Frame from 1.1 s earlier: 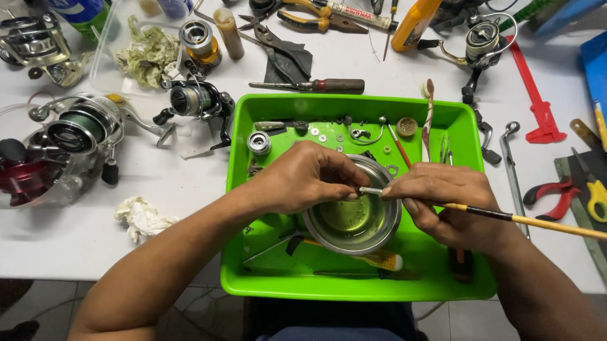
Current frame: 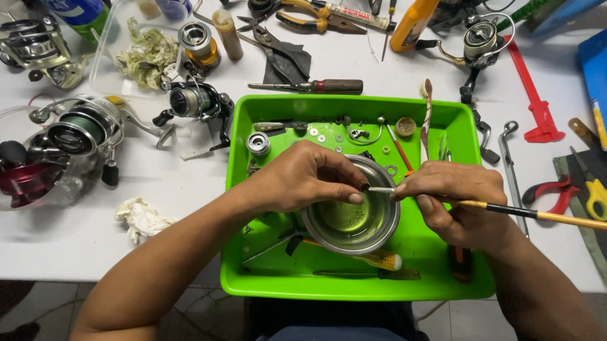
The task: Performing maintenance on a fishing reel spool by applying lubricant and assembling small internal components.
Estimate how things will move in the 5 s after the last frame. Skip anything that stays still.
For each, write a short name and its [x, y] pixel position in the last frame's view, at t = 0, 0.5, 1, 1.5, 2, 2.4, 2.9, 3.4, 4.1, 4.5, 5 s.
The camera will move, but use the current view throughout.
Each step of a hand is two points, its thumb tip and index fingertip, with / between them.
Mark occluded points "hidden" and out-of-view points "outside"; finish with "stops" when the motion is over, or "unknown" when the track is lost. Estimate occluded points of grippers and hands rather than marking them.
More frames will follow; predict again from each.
yellow and black paintbrush: [503, 209] [496, 202] [500, 206] [505, 217] [499, 214] [495, 220] [491, 225] [497, 221] [502, 217] [489, 224] [480, 255]
left hand: [360, 201]/[366, 187] [364, 204]/[364, 190] [361, 202]/[368, 185] [361, 200]/[369, 185] [359, 196]/[372, 181] [359, 199]/[365, 183] [359, 200]/[364, 183] [359, 197]/[368, 183] [358, 200]/[367, 186] [359, 200]/[362, 187] [361, 188]/[363, 176]
right hand: [417, 195]/[400, 193] [415, 195]/[396, 194] [423, 196]/[397, 193] [420, 199]/[397, 196] [421, 196]/[398, 196] [416, 198]/[396, 198] [415, 203]/[392, 201] [422, 204]/[396, 198] [421, 201]/[396, 196] [410, 200]/[390, 198] [397, 205]/[380, 197]

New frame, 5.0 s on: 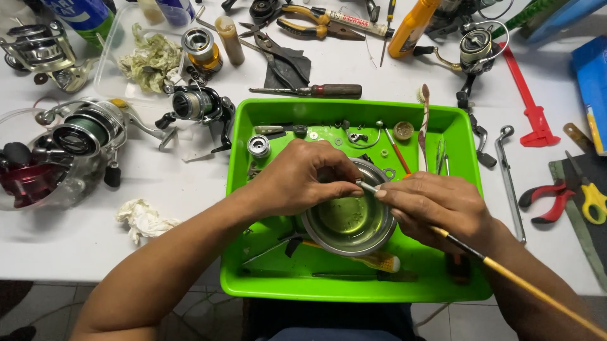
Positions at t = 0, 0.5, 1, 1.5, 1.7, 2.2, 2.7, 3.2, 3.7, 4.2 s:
yellow and black paintbrush: [476, 255] [466, 266] [467, 270] [470, 270] [470, 264] [480, 219] [486, 208] [502, 176] [494, 231] [503, 222]
right hand: [396, 206]/[379, 198] [395, 204]/[381, 199] [397, 208]/[382, 202] [399, 207]/[384, 203] [396, 208]/[381, 203] [402, 201]/[388, 198] [409, 195]/[390, 193] [430, 183]/[405, 187] [400, 209]/[391, 199] [410, 204]/[399, 195]

